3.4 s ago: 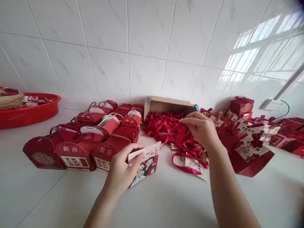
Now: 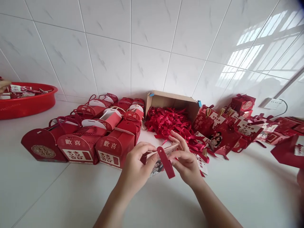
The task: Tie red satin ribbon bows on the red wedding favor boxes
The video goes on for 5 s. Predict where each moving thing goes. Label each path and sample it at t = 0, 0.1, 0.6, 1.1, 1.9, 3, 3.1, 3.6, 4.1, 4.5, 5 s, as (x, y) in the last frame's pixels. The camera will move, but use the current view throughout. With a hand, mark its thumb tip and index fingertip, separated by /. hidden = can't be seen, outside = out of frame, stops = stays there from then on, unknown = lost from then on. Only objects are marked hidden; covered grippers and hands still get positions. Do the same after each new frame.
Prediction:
favor box with cartoon couple print: (159, 161) (159, 161) (160, 163) (161, 168) (175, 158) (174, 157) (174, 157) (167, 152) (169, 152) (170, 153) (167, 164)
short red handle strap: (166, 162) (166, 157) (160, 152) (159, 148) (163, 158) (161, 158) (160, 160) (156, 173) (157, 170) (157, 170) (157, 161)
left hand: (159, 153)/(159, 155) (160, 153)/(160, 154) (159, 152)/(160, 156) (163, 158)/(163, 162) (167, 163)/(170, 154) (165, 161)/(168, 158) (166, 164)/(169, 162) (161, 167)/(164, 172) (161, 165)/(165, 169) (162, 167)/(165, 170) (162, 161)/(151, 152)
right hand: (169, 160)/(167, 160) (169, 158)/(167, 157) (167, 157)/(165, 156) (168, 157)/(173, 149) (173, 163)/(182, 162) (173, 163)/(181, 162) (173, 163)/(182, 164) (172, 166)/(172, 169) (171, 164)/(176, 171) (174, 165)/(178, 173) (167, 167)/(177, 170)

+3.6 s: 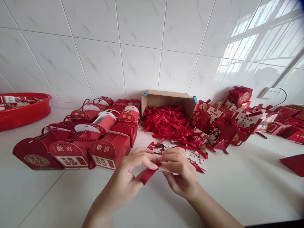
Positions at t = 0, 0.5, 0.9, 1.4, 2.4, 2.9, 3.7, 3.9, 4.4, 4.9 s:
favor box with cartoon couple print: (159, 152) (161, 152) (162, 153) (160, 165) (158, 163) (200, 137) (219, 129) (215, 130) (221, 130) (217, 126)
short red handle strap: (148, 174) (149, 171) (150, 171) (149, 162) (151, 156) (217, 114) (220, 118) (221, 119) (229, 117) (223, 116)
left hand: (154, 168)/(156, 173) (154, 166)/(157, 170) (155, 168)/(157, 170) (154, 162)/(142, 153) (154, 158)/(144, 154) (143, 150)/(137, 139) (141, 149)/(141, 149) (143, 149)/(142, 149) (145, 150)/(144, 149) (148, 150)/(146, 150)
right hand: (165, 166)/(163, 169) (165, 164)/(168, 171) (167, 164)/(170, 173) (161, 167)/(169, 170) (160, 164)/(171, 166) (203, 142)/(205, 139) (219, 135)/(226, 139) (210, 138)/(221, 138) (216, 139)/(228, 139) (214, 136)/(230, 133)

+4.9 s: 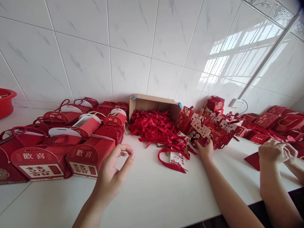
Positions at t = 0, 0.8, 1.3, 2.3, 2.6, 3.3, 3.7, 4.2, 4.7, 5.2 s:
red favor box with rounded flaps: (88, 158) (88, 158) (88, 158) (88, 158) (95, 157) (138, 168) (141, 167) (140, 170) stops
red satin ribbon: hidden hidden hidden (149, 142) (149, 142) (153, 141) (156, 141) (205, 112) (194, 134) (182, 159)
left hand: (134, 155)/(132, 154) (133, 156)/(133, 156) (132, 155)/(132, 157) (117, 150)/(112, 146) (103, 150)/(96, 143) (132, 173)/(141, 159) (140, 170)/(144, 156) (137, 174)/(143, 158) (137, 174)/(142, 159) (137, 173)/(141, 153)
right hand: (195, 140)/(208, 137) (171, 138)/(174, 135) (165, 129)/(171, 127) (170, 141)/(172, 140) (167, 138)/(169, 130) (163, 143)/(158, 140) (162, 140)/(160, 141) (213, 104)/(208, 101) unknown

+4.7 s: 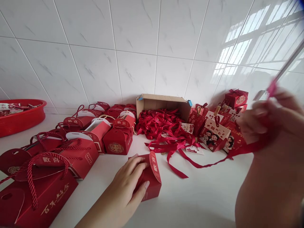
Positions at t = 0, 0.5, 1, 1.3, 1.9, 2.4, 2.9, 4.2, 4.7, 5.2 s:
red favor box with rounded flaps: (149, 176) (149, 177) (150, 177) (150, 179) (148, 181) (139, 182) (139, 182) (139, 177) (141, 178) (144, 182)
red satin ribbon: (209, 141) (193, 172) (186, 180) (186, 183) (179, 192) (165, 175) (162, 174) (160, 162) (159, 173) (158, 178)
left hand: (144, 182)/(149, 164) (144, 181)/(148, 158) (144, 181)/(148, 158) (146, 174)/(150, 159) (147, 164)/(150, 168) (133, 159)/(136, 162) (126, 160)/(129, 160) (122, 157)/(124, 157) (124, 159)/(125, 157) (129, 162)/(129, 166)

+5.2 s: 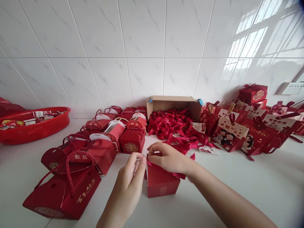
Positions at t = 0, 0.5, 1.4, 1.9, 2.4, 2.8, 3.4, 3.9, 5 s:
red satin ribbon: (175, 174) (158, 157) (157, 163) (152, 162) (152, 161) (152, 160) (155, 161) (157, 161) (159, 160)
left hand: (147, 159)/(147, 163) (132, 172)/(128, 176) (144, 168)/(142, 174) (133, 157)/(130, 158) (124, 155)/(122, 154) (119, 156)/(118, 151) (116, 157)/(114, 151) (113, 162)/(115, 153) (111, 158)/(111, 158)
right hand: (151, 158)/(149, 162) (165, 144)/(164, 144) (185, 165)/(179, 168) (183, 165)/(179, 166) (176, 167)/(188, 160) (173, 144)/(188, 150) (184, 137)/(189, 144) (207, 121)/(198, 129) (201, 115)/(199, 119)

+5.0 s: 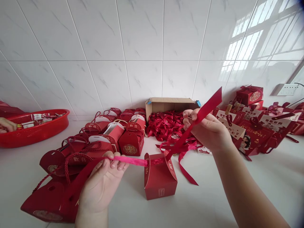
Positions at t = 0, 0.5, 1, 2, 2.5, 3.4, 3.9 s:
red favor box with rounded flaps: (161, 177) (161, 177) (170, 171) (177, 160) (175, 171) stops
red satin ribbon: (157, 161) (160, 161) (173, 150) (176, 141) (175, 143) stops
left hand: (110, 160)/(111, 160) (118, 139)/(119, 139) (152, 107)/(158, 110) (166, 107)/(158, 108) (169, 111)/(163, 113) (163, 103)/(157, 114) (165, 102)/(159, 111)
right hand: (197, 117)/(196, 120) (200, 113)/(203, 121) (207, 104)/(206, 107) (198, 108)/(204, 109) (197, 109)/(202, 110) (198, 110)/(205, 112) (198, 110)/(206, 112)

